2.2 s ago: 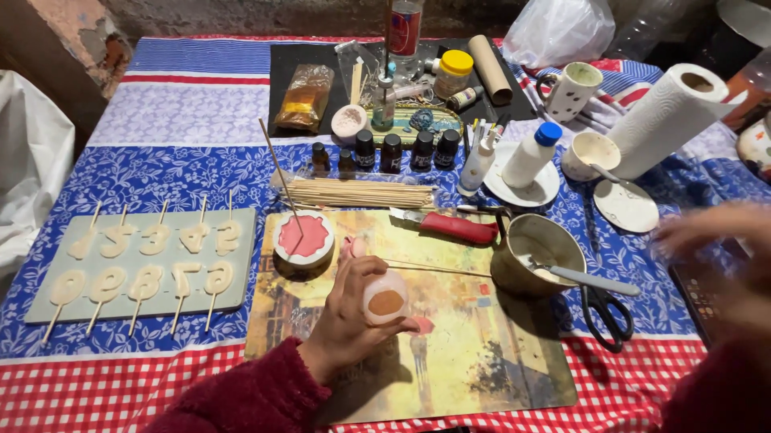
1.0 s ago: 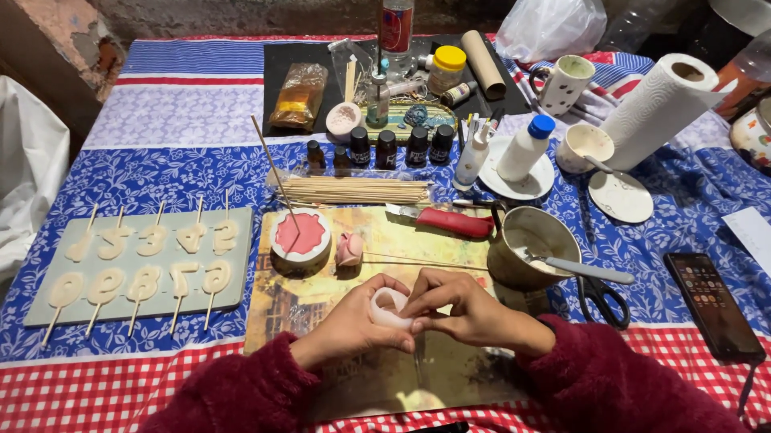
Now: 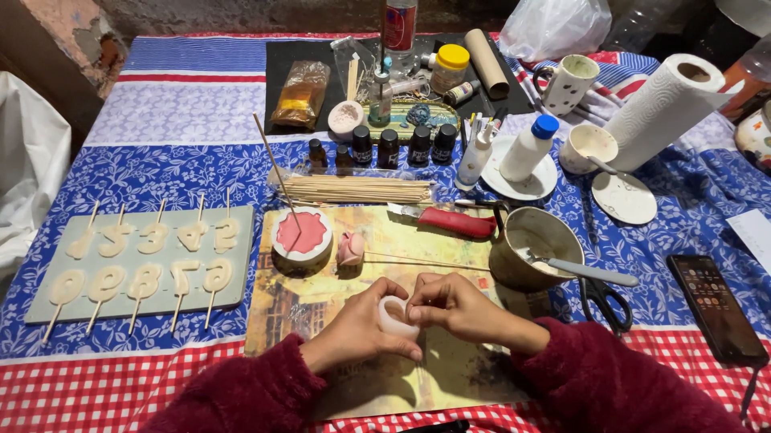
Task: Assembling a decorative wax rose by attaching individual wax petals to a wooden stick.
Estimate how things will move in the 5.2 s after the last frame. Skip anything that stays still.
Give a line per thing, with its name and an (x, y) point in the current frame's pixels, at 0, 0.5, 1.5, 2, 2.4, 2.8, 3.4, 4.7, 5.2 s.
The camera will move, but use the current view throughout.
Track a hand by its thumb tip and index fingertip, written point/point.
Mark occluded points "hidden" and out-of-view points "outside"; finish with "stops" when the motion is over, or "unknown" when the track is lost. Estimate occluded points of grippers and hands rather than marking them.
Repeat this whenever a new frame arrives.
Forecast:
small translucent pink round mold: (398, 316) (386, 301) (384, 299) (383, 300) (386, 302) (388, 297) (388, 293) (416, 225) (403, 231)
left hand: (418, 355)/(404, 299) (408, 338)/(400, 281) (403, 329)/(397, 272) (360, 296)/(399, 280) (368, 298)/(402, 283) (378, 297)/(399, 276) (400, 312)/(392, 272) (427, 237)/(414, 208) (404, 238)/(388, 200)
right hand: (412, 316)/(410, 318) (661, 152)/(651, 150) (594, 134)/(592, 115) (531, 285)/(503, 258) (411, 329)/(398, 313) (413, 312)/(408, 300) (492, 276)/(486, 272) (689, 240)/(697, 214) (417, 287)/(416, 263)

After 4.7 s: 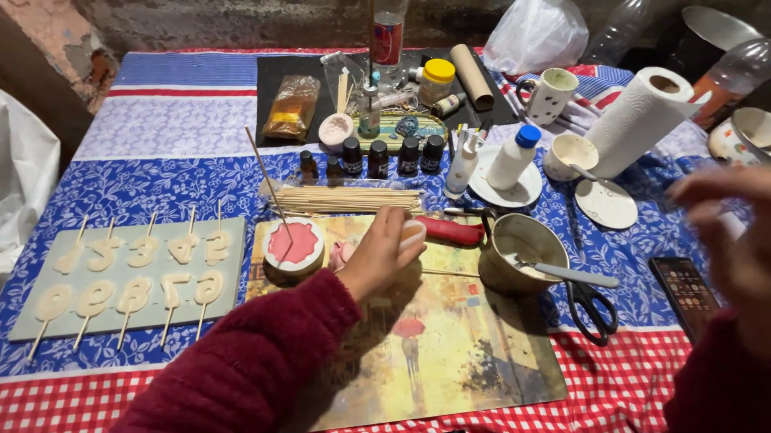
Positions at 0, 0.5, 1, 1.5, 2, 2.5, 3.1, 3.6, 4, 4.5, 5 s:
pink wax rose on a wooden stick: (341, 255) (341, 255) (341, 255) (345, 262) (346, 263) (369, 285) (416, 348) (154, 236) (234, 147) (284, 163) (286, 160)
left hand: (422, 247)/(409, 219) (399, 248)/(384, 211) (347, 264)/(345, 228) (328, 246)/(326, 225) (343, 310)/(342, 236) (377, 305)/(388, 275) (408, 352)/(413, 331) (161, 223)/(161, 208) (220, 150)/(218, 138) (273, 161)/(277, 152) (259, 157)/(268, 146)
right hand: (670, 243)/(676, 219) (413, 296)/(412, 272) (413, 274)/(416, 263) (413, 281)/(418, 268) (426, 282)/(428, 274) (425, 300)/(422, 298) (400, 320)/(403, 294) (403, 303)/(398, 288) stops

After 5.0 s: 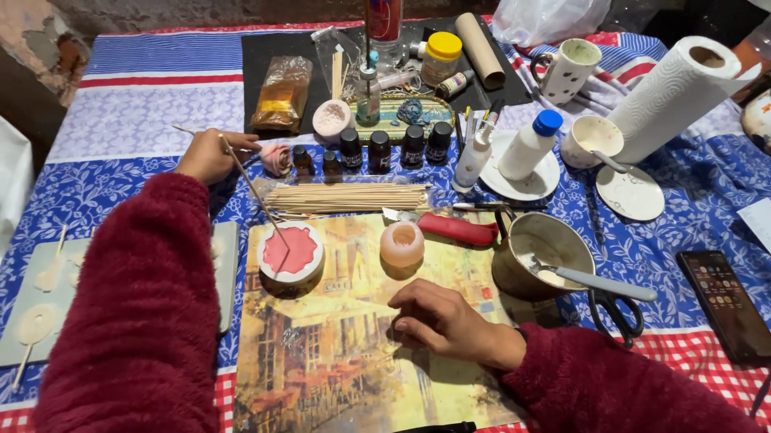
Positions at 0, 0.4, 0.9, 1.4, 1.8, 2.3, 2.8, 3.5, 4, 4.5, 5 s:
small translucent pink round mold: (402, 244) (402, 244) (402, 249) (370, 231) (340, 243) (354, 234) stops
white mold with pink wax and a stick: (290, 253) (290, 253) (294, 260) (316, 296) (365, 369) (389, 346) (387, 344) (387, 344) (389, 345) (403, 338) (402, 334)
left hand: (246, 157)/(255, 145) (247, 208)/(259, 180) (318, 292)/(265, 216) (338, 329)/(293, 254) (382, 408)/(353, 318) (399, 388)/(380, 299) (395, 389)/(375, 298) (394, 387)/(375, 297) (398, 387)/(379, 296) (411, 381)/(393, 287) (387, 336)/(370, 304)
right hand: (400, 322)/(395, 307) (399, 327)/(393, 313) (399, 287)/(418, 246) (357, 257)/(369, 204) (334, 269)/(328, 217) (353, 229)/(349, 202) (357, 221)/(350, 215) (348, 216)/(350, 206) (528, 226)/(526, 216) (495, 263)/(500, 253) (410, 317)/(417, 308)

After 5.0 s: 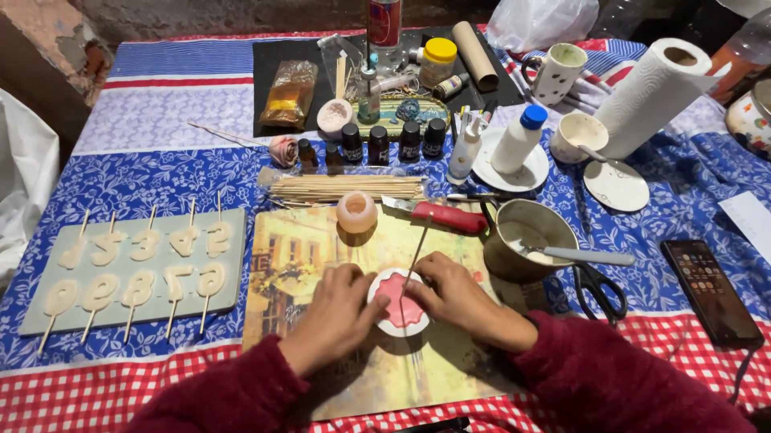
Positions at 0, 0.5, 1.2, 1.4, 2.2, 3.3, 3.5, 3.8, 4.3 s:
white mold with pink wax and a stick: (400, 302) (396, 308) (401, 310) (404, 311) (401, 318) (396, 310) (395, 309) (395, 306) (377, 275)
left hand: (386, 301)/(371, 274) (384, 284)/(383, 274) (373, 281)/(388, 300) (376, 281)/(395, 299) (405, 304)/(407, 292) (397, 299)/(402, 283) (393, 297)/(401, 283) (393, 294)/(405, 281) (370, 264)/(380, 248)
right hand: (408, 285)/(415, 279) (409, 280)/(404, 272) (415, 274)/(404, 283) (418, 271)/(412, 286) (417, 272)/(413, 289) (408, 278)/(407, 287) (411, 270)/(409, 285) (414, 265)/(420, 283) (408, 273)/(396, 264)

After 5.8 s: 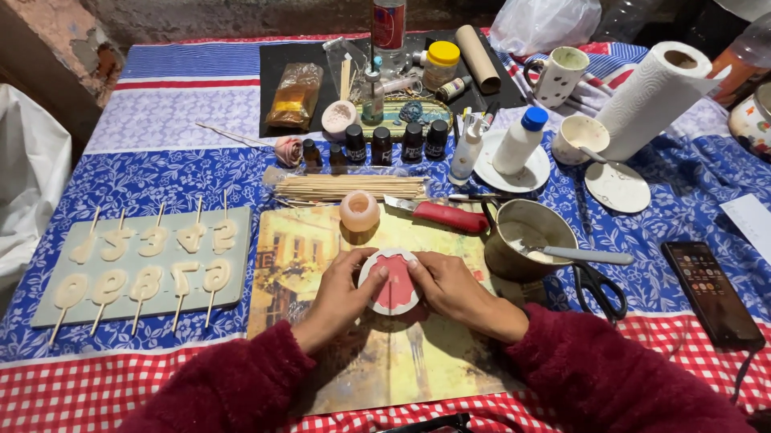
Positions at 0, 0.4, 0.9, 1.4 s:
left hand: (384, 269)/(378, 253) (379, 267)/(370, 253) (382, 429)/(398, 418) (387, 429)/(402, 407)
right hand: (411, 264)/(408, 268) (426, 273)/(423, 253) (446, 416)/(432, 394) outside/(445, 417)

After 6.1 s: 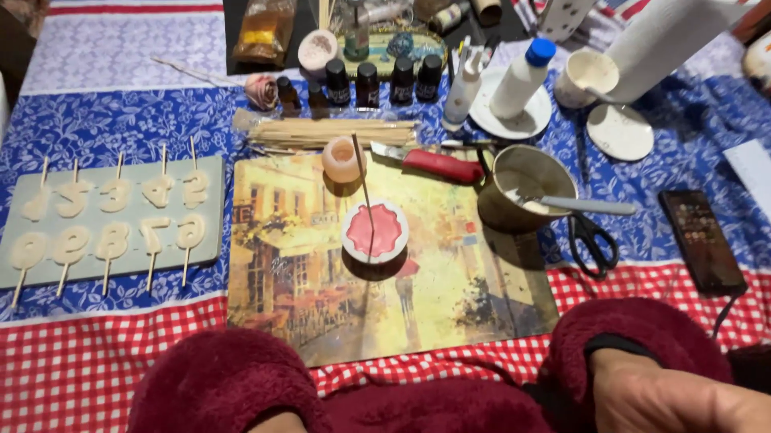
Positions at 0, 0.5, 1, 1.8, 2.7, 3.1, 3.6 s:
white mold with pink wax and a stick: (375, 232) (375, 232) (375, 232) (376, 218) (391, 218) stops

